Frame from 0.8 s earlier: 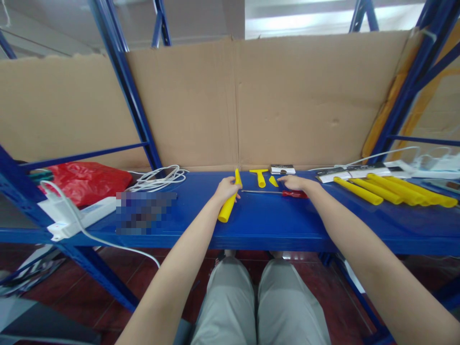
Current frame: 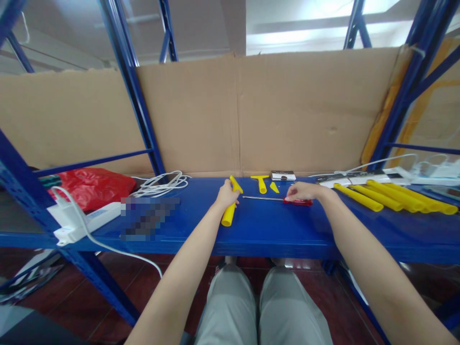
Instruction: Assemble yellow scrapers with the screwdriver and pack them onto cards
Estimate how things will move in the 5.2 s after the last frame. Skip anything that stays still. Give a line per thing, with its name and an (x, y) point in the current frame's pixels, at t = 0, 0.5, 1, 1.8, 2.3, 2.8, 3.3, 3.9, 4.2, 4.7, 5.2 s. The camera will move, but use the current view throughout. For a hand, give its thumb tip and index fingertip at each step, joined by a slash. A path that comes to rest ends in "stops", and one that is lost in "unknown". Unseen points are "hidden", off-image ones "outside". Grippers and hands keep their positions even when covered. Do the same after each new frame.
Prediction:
red-handled screwdriver: (285, 200) (284, 195) (279, 191) (281, 187) (282, 183) (282, 184) (282, 187) stops
right hand: (283, 201)/(289, 201) (282, 200)/(286, 197) (279, 196)/(284, 192) (282, 189)/(285, 187) (286, 185)/(285, 185) (284, 187)/(284, 185) (284, 190)/(284, 189) (284, 193)/(285, 194) stops

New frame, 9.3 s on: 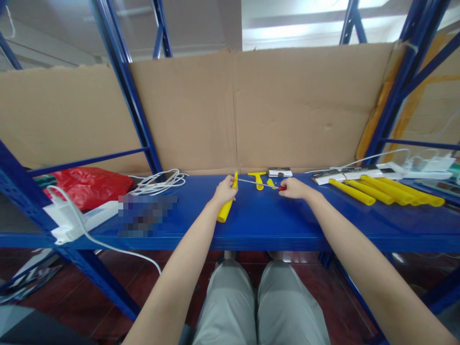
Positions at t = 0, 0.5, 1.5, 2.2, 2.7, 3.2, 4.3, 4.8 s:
yellow long-handled scraper: (228, 201) (229, 201) (229, 201) (239, 201) stops
red-handled screwdriver: (279, 188) (279, 187) (274, 194) (271, 195) stops
left hand: (235, 190)/(236, 182) (236, 189)/(237, 182) (237, 190)/(239, 182) (248, 192)/(253, 184) (250, 193)/(256, 185) (251, 193)/(257, 184) (247, 192)/(249, 181) (250, 191)/(250, 181)
right hand: (281, 192)/(283, 195) (281, 191)/(283, 191) (274, 198)/(275, 198) (256, 190)/(252, 188) (256, 183)/(254, 187) (257, 184)/(256, 187) (293, 183)/(291, 184) (292, 182)/(292, 183)

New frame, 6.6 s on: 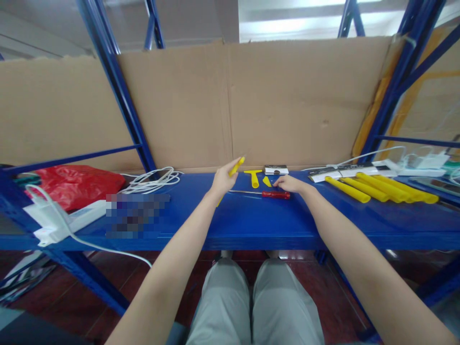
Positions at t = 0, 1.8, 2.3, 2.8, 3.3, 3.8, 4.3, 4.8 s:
yellow long-handled scraper: (228, 179) (237, 193) stops
thin metal scraper blade: hidden (291, 170) (295, 180) (294, 180) (294, 179) (294, 179) (283, 178) (269, 177)
left hand: (237, 174)/(242, 158) (245, 189)/(258, 184) (245, 190)/(258, 185) (245, 190)/(259, 185) (246, 189)/(258, 185) stops
right hand: (281, 185)/(271, 187) (290, 169)/(290, 173) (294, 179)/(301, 177) (290, 178)/(299, 176) (289, 178)/(299, 177) (289, 178)/(301, 179) unknown

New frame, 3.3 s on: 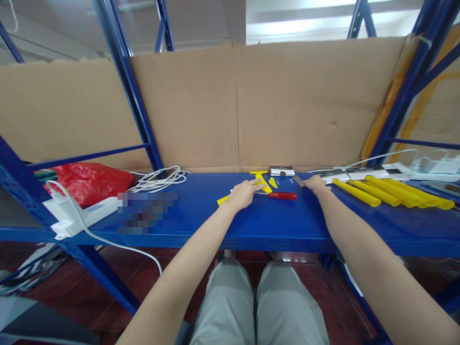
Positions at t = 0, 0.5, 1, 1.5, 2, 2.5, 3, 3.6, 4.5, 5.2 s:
thin metal scraper blade: (300, 180) (300, 180) (289, 179) (276, 178) (276, 182) (274, 183) (274, 184) (274, 184) (307, 181) (306, 175)

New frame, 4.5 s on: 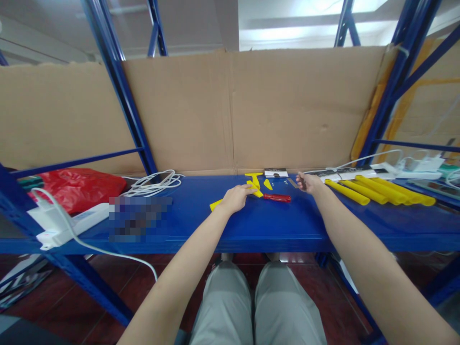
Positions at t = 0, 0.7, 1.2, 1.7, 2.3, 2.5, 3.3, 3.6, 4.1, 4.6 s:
yellow scraper clamp plate: hidden hidden hidden hidden hidden hidden (261, 188) (263, 187) (264, 187) (270, 169)

